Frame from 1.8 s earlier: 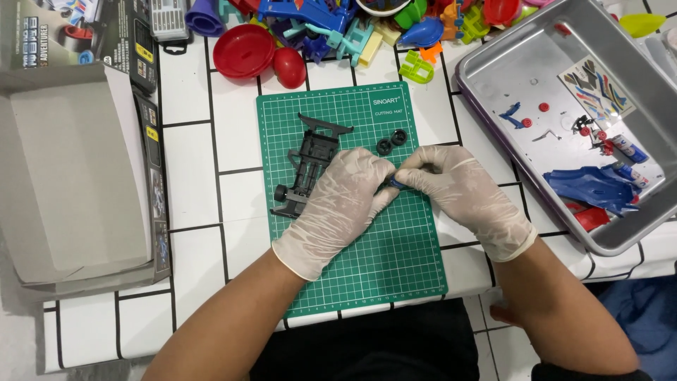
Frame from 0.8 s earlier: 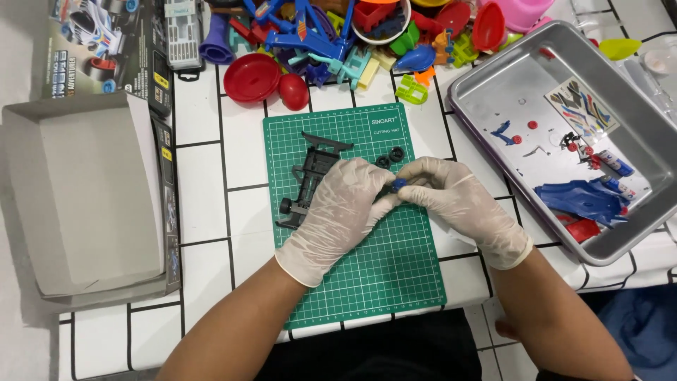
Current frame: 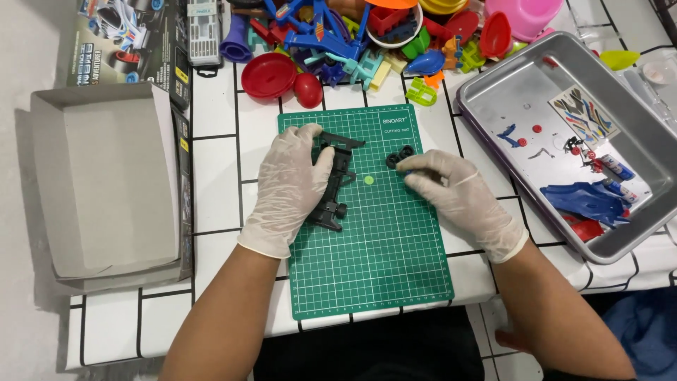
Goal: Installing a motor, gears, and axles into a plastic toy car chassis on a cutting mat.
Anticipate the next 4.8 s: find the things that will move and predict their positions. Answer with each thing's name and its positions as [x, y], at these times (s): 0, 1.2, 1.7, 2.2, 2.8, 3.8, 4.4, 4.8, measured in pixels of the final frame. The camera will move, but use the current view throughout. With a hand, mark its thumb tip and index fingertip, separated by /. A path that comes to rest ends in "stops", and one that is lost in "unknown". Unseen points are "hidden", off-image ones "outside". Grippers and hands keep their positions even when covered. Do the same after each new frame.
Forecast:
black toy car chassis: [332, 182] [336, 163] [313, 116] [336, 171] [346, 137] [337, 176] stops
small motor with blue cap: [409, 175] [400, 191] stops
black wheel with metal axle: [392, 160] [391, 126] [408, 124] [423, 116] [427, 113] [409, 158] [400, 158] [385, 161]
small light green gear: [369, 180] [369, 180] [369, 180] [369, 180] hidden [324, 140] [327, 143] [329, 144]
left hand: [329, 151]/[319, 133] [332, 149]/[321, 126] [311, 122]/[298, 97] [333, 158]/[322, 131] [364, 175]/[363, 173] [324, 144]/[327, 143] [327, 148]/[332, 141] [329, 152]/[331, 146]
right hand: [399, 180]/[393, 167] [386, 131]/[377, 108] [405, 127]/[406, 96] [425, 117]/[423, 99] [428, 115]/[427, 97] [402, 167]/[391, 153] [395, 165]/[386, 151] [383, 164]/[378, 148]

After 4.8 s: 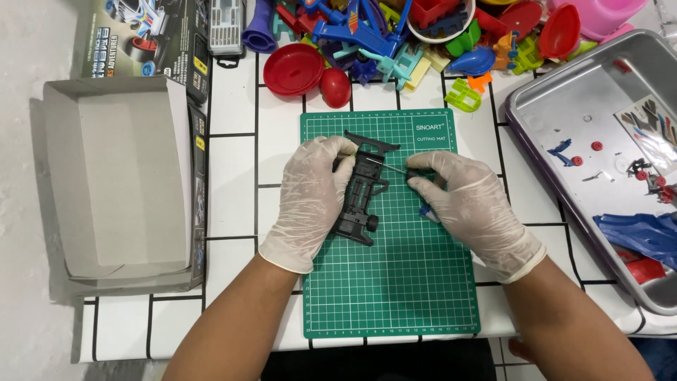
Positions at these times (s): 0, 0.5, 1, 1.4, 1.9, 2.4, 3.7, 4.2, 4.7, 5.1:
black toy car chassis: [360, 188] [362, 189] [362, 190] [362, 189] [361, 190] [360, 189] [383, 167] [386, 170] [392, 171] [400, 170]
black wheel with metal axle: [414, 175] [406, 171] [405, 170] [404, 170] [403, 171] [401, 172] [431, 148] [435, 148] [440, 146] [446, 144]
small light green gear: [353, 155] [356, 156] [355, 157] [355, 155] [354, 154] [354, 155] [369, 144] [368, 142] [370, 144] hidden
left hand: [352, 160]/[355, 155] [353, 159]/[356, 156] [352, 159]/[356, 154] [354, 158]/[359, 152] [350, 160]/[355, 150] [350, 162]/[351, 154] [371, 145]/[369, 127] [372, 146]/[370, 125] [371, 155]/[373, 130] [374, 157]/[375, 136]
right hand: [412, 178]/[407, 160] [405, 172]/[400, 157] [405, 170]/[399, 154] [404, 171]/[397, 156] [401, 175]/[396, 158] [399, 176]/[395, 160] [427, 156]/[430, 138] [430, 157]/[442, 137] [441, 154]/[444, 135] [445, 155]/[448, 130]

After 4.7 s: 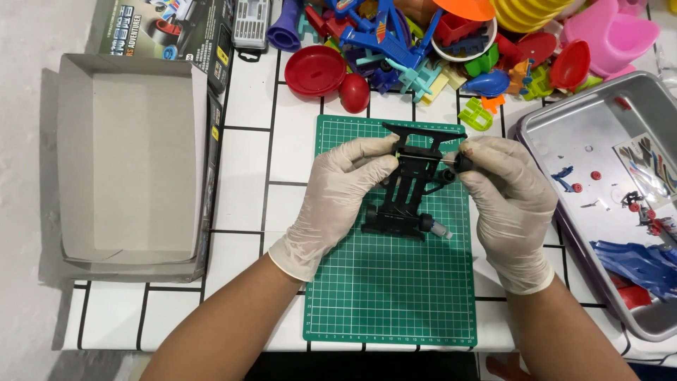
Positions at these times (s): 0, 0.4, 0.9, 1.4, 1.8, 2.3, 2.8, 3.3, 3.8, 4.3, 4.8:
black toy car chassis: [408, 182] [417, 182] [412, 184] [420, 188] [422, 190] [414, 191] [405, 186] [402, 190] [401, 192] [409, 192] [412, 184]
black wheel with metal axle: [463, 162] [471, 160] [469, 164] [471, 161] [472, 163] [464, 164] [452, 159] [453, 172] [452, 178] [448, 175] [455, 168]
small light green gear: [398, 153] hidden hidden hidden hidden hidden hidden hidden hidden [406, 166] [412, 155]
left hand: [393, 164]/[396, 140] [397, 167]/[398, 146] [396, 166]/[398, 144] [403, 173]/[403, 153] [402, 171]/[403, 151] [402, 168]/[401, 151] [397, 160]/[395, 145] [397, 164]/[397, 148] [400, 169]/[400, 150] [414, 173]/[408, 129] [412, 175]/[408, 142]
right hand: [463, 170]/[469, 152] [468, 171]/[475, 148] [468, 175]/[468, 148] [472, 164]/[471, 141] [475, 166]/[471, 142] [462, 160]/[456, 152] [452, 165]/[444, 134] [444, 177]/[438, 158] [447, 171]/[428, 179] [442, 177]/[429, 172] [452, 170]/[442, 161]

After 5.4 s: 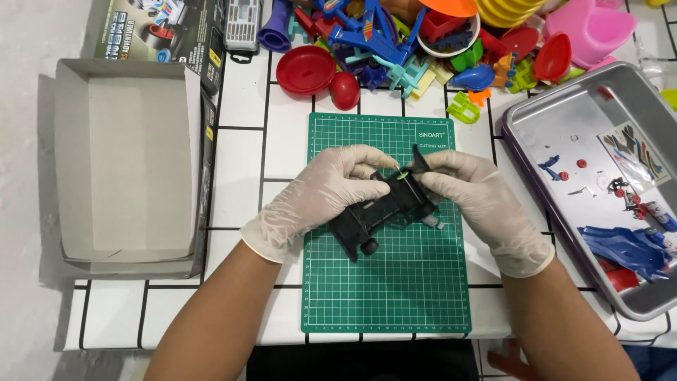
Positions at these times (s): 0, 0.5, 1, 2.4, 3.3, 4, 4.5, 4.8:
black toy car chassis: [379, 206] [406, 109] [338, 147] [345, 151] [350, 152] [350, 153] [347, 151] [356, 154]
small motor with blue cap: [432, 220] [432, 220] hidden [423, 203] [417, 197] [416, 186] [414, 201] [414, 201]
black wheel with metal axle: [426, 161] [408, 163] [342, 196] [337, 193] [339, 194] [339, 194] [336, 193] [342, 195]
small light green gear: [403, 175] [440, 129] [377, 167] [372, 177] [375, 179] [375, 181] [373, 180] [378, 184]
left hand: [386, 192]/[391, 162] [336, 134]/[378, 109] [308, 126]/[371, 107] [310, 120]/[377, 124] [327, 122]/[371, 108] [331, 109]/[377, 120] [326, 107]/[371, 113] [352, 117]/[381, 123]
right hand: [422, 179]/[416, 166] [428, 159]/[439, 143] [389, 202]/[383, 169] [425, 213]/[413, 197] [412, 206]/[401, 183] [411, 196]/[402, 175] [455, 162]/[446, 143] [433, 185]/[432, 159]

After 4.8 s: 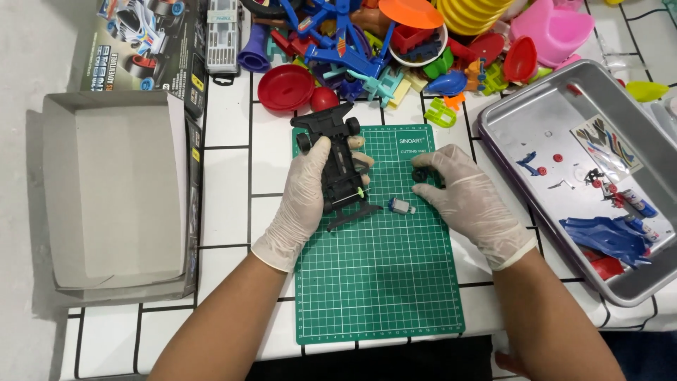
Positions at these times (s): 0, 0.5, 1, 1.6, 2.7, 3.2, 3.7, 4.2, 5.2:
black toy car chassis: [337, 165] [337, 167] [339, 168] [339, 169] [339, 170] [341, 170] [348, 171] [342, 164] [355, 184]
black wheel: [421, 175] [399, 178] [383, 192] [380, 193] [378, 194] [378, 196] [378, 196] [380, 176] [398, 184]
small light green gear: [361, 193] [363, 194] [364, 197] [364, 198] [361, 200] [359, 201] [365, 201] [371, 184] [392, 189]
left hand: [330, 130]/[360, 134] [316, 133]/[360, 135] [317, 135]/[364, 140] [314, 133]/[362, 138] [323, 140]/[362, 148] [339, 152]/[367, 152] [343, 148]/[366, 154] [327, 133]/[358, 134] [359, 165]/[358, 156]
right hand: [417, 189]/[413, 164] [394, 192]/[383, 160] [387, 202]/[381, 177] [380, 203]/[378, 182] [382, 197]/[378, 184] [383, 200]/[379, 187] [381, 197]/[377, 187] [382, 186]/[386, 153] [362, 222]/[398, 165]

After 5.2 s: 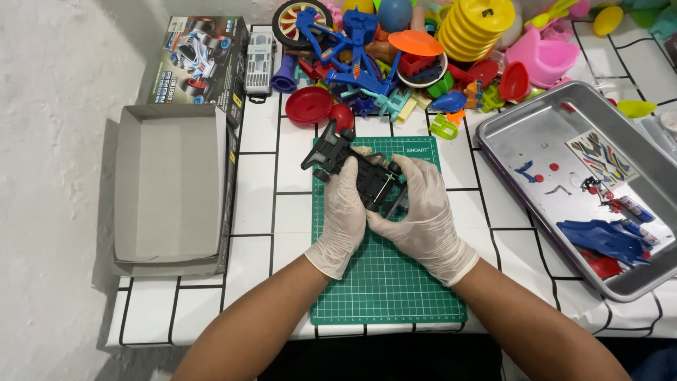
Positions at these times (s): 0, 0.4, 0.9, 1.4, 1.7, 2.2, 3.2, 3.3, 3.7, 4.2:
black toy car chassis: [360, 171] [355, 164] [357, 166] [350, 170] [362, 175] [367, 171] [365, 166] [365, 167] [368, 170] [355, 157]
black wheel with metal axle: hidden hidden hidden hidden hidden [349, 194] [346, 191] [346, 192] [349, 195] [339, 182]
black wheel: [395, 168] [390, 168] [387, 177] [379, 186] [386, 192] [389, 195] [386, 190] [386, 191] [388, 195] [380, 178]
small light green gear: [390, 176] [384, 175] [378, 183] [372, 190] [378, 194] [379, 195] [377, 191] [377, 192] [379, 195] [370, 180]
small bent metal contact strip: [557, 189] [557, 189] [557, 189] [557, 189] [557, 189] [557, 189] [548, 186] [546, 186] [513, 156] [386, 127]
left hand: [362, 153]/[363, 149] [354, 144]/[366, 138] [367, 148]/[373, 139] [362, 150]/[371, 149] [376, 156]/[379, 161] [367, 154]/[377, 164] [363, 147]/[375, 152] [364, 147]/[373, 152] [366, 152]/[382, 161] [353, 136]/[357, 138]
right hand: [366, 207]/[395, 154] [370, 197]/[396, 139] [407, 159]/[402, 139] [421, 160]/[422, 146] [416, 176]/[411, 166] [593, 197]/[582, 185] [551, 189]/[548, 189] [551, 190]/[548, 196] [543, 149]/[543, 151] [407, 145]/[394, 125]

